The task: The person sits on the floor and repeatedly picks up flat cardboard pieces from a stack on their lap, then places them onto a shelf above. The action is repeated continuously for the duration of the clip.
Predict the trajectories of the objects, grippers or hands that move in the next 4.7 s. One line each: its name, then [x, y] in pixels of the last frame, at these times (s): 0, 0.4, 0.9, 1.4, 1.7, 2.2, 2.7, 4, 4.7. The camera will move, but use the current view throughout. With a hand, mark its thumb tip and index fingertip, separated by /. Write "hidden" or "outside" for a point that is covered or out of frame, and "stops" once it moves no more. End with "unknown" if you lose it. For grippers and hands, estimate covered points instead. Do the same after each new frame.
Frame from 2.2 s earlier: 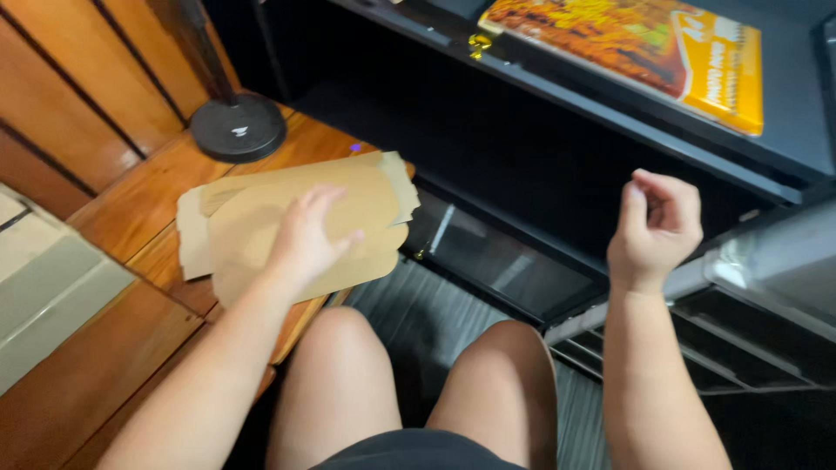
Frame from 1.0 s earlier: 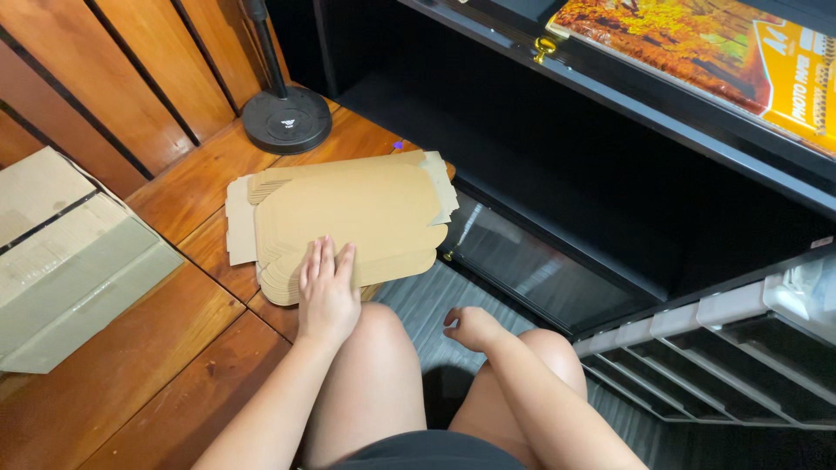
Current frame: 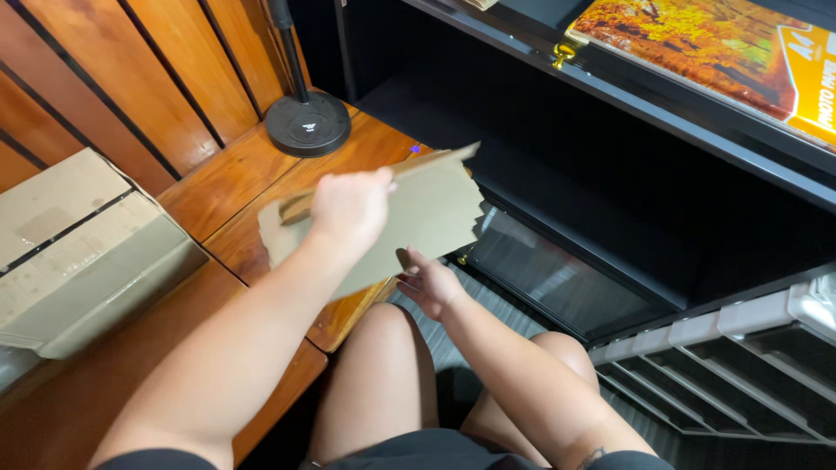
stack of flat cardboard box blanks: [392, 219] [382, 209] [368, 227] [354, 241] [355, 245] [353, 245] [352, 245] [360, 240] [360, 240]
left hand: [382, 186]/[383, 190] [347, 121]/[356, 123] [276, 161]/[248, 150] [263, 247]/[239, 245] [264, 271]/[233, 275] [255, 317]/[228, 313] [253, 314]/[224, 302] [241, 310]/[239, 294] [206, 278]/[237, 274]
right hand: [407, 246]/[411, 257] [418, 261]/[425, 253] [451, 254]/[465, 243] [451, 270]/[481, 234] [458, 260]/[481, 229] [486, 283]/[495, 273] [480, 290]/[490, 282] [499, 282]/[502, 273] [481, 292]/[503, 263]

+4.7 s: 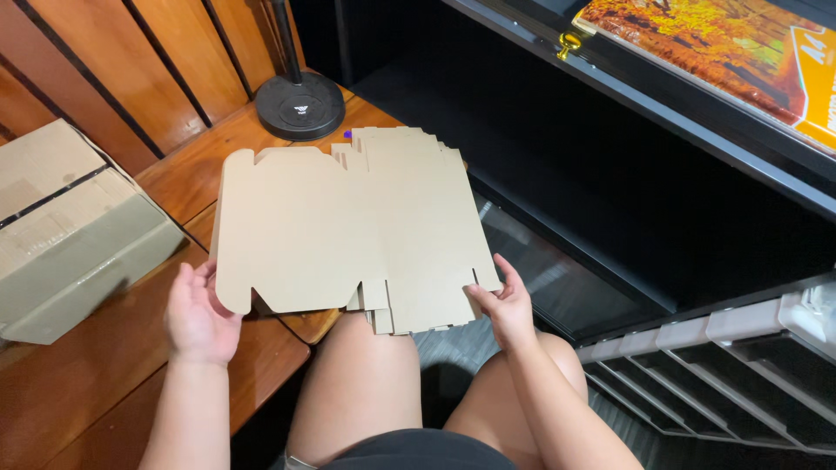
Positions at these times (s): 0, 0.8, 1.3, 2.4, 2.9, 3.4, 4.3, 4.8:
flat cardboard box blank: [359, 227] [425, 207] [448, 227] [404, 198] [422, 201] [533, 165] outside [750, 32]
left hand: [185, 265]/[218, 262] [408, 246]/[406, 232] [413, 224]/[385, 218] [412, 229]/[382, 215] [322, 221]/[306, 201] [358, 218]/[340, 258] outside [604, 9]/[586, 9]
right hand: [471, 289]/[496, 260] [468, 288]/[492, 258] [479, 291]/[498, 260] [435, 282]/[451, 270] [509, 286]/[528, 269] [699, 310]/[720, 277] outside outside

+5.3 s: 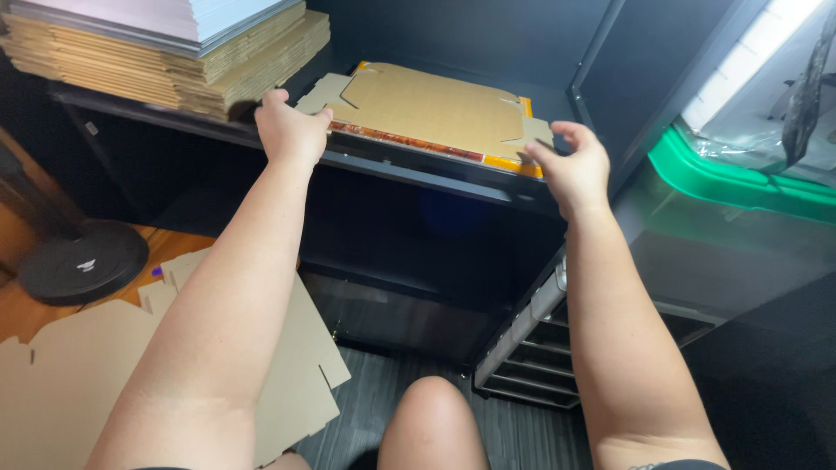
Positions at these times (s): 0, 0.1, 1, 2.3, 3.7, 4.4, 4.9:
flat cardboard box blank: hidden hidden [175, 372] [175, 373] [171, 378] [209, 357] [225, 350]
left hand: [328, 111]/[283, 98] [311, 103]/[268, 94] outside outside outside [38, 467]/outside [80, 453]/[63, 445]
right hand: [526, 145]/[557, 126] [548, 140]/[565, 124] [343, 348]/[346, 347] [336, 368]/[346, 361] [342, 363]/[345, 353] [364, 339]/[364, 335] [379, 328]/[375, 329]

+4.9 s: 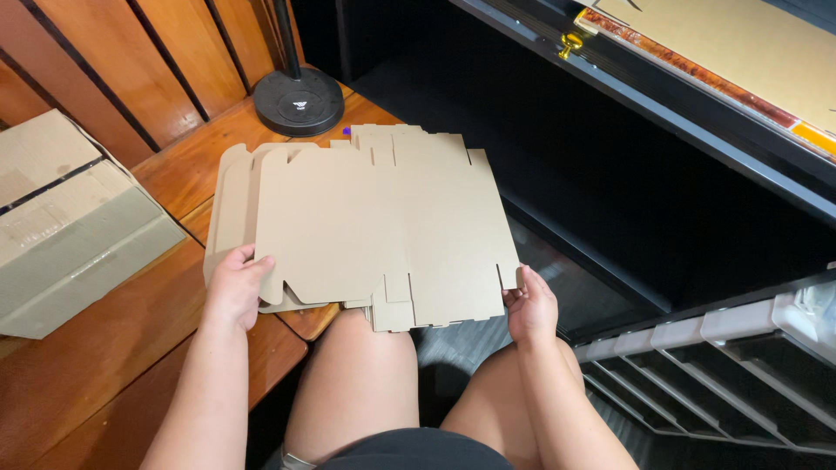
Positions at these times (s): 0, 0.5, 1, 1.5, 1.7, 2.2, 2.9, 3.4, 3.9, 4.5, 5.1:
flat cardboard box blank: [387, 226] [389, 227] [391, 224] [378, 221] [355, 225] [349, 231] [369, 232] [388, 197] [371, 184] [375, 185] [376, 200]
left hand: [274, 258]/[263, 246] [265, 254]/[258, 240] [271, 256]/[264, 243] [276, 257]/[270, 244] [275, 256]/[271, 243] [270, 257]/[267, 245] [320, 225]/[311, 215] [345, 200]/[324, 191] [365, 216]/[350, 217] [308, 205]/[294, 206] [286, 249]/[277, 223]
right hand: [525, 267]/[520, 266] [528, 266]/[521, 258] [528, 261]/[527, 257] [502, 238]/[463, 224] [443, 245]/[411, 242] [398, 262]/[418, 229] [435, 265]/[438, 236] [483, 251]/[463, 242] [433, 267]/[453, 243] [430, 271]/[449, 239] [459, 275]/[468, 240]

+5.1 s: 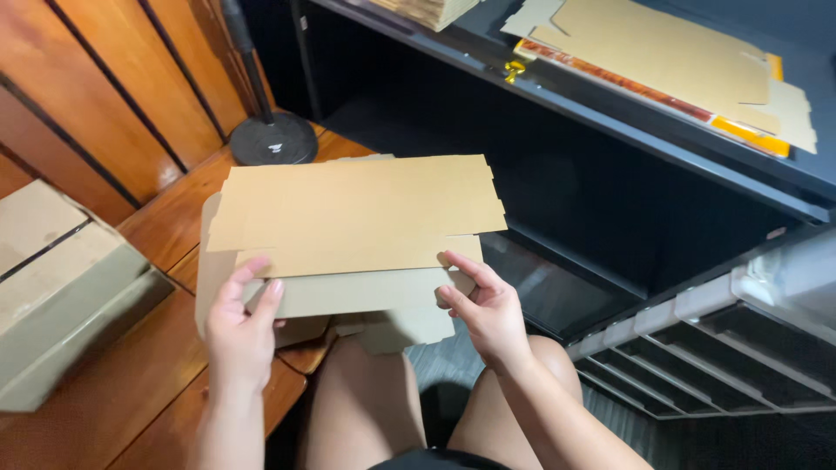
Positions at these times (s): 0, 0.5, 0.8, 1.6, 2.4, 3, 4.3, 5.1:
flat cardboard box blank: [358, 228] [494, 128] [643, 37] [679, 17] [664, 39] [667, 40] [662, 47] [594, 41]
left hand: [277, 285]/[266, 261] [382, 232]/[370, 165] [504, 105]/[489, 40] [567, 29]/outside [560, 43]/[561, 17] [558, 40]/[562, 39] [530, 59]/[555, 43] [385, 243]/[369, 218]
right hand: [443, 288]/[447, 254] [622, 238]/[638, 200] [755, 157]/[779, 117] [776, 80]/[782, 54] [746, 102]/[787, 74] [747, 108]/[786, 78] [745, 109]/[787, 78] [616, 212]/[614, 184]

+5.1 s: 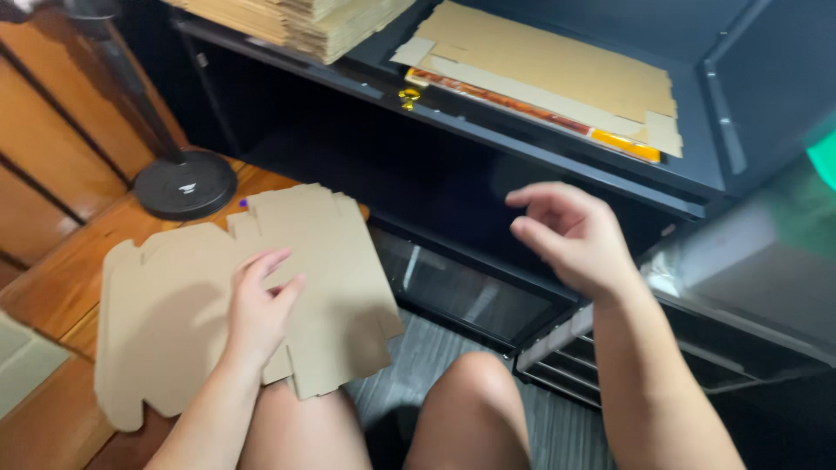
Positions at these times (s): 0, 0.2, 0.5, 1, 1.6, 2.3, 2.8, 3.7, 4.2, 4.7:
left hand: [300, 277]/[283, 252] [211, 339]/[175, 317] [164, 404]/[110, 388] [160, 416]/[107, 401] [149, 412]/[106, 404] [139, 410]/[99, 399] [122, 400]/[90, 392] [121, 396]/[86, 388] [120, 406]/[90, 406] [104, 396]/[81, 388]
right hand: [514, 228]/[510, 201] [446, 277]/[445, 260] [395, 306]/[400, 300] [390, 316]/[402, 312] [390, 321]/[402, 307] [383, 324]/[398, 305] [392, 319]/[405, 301] [389, 316]/[402, 297] [396, 316]/[403, 293] [391, 331]/[403, 290]

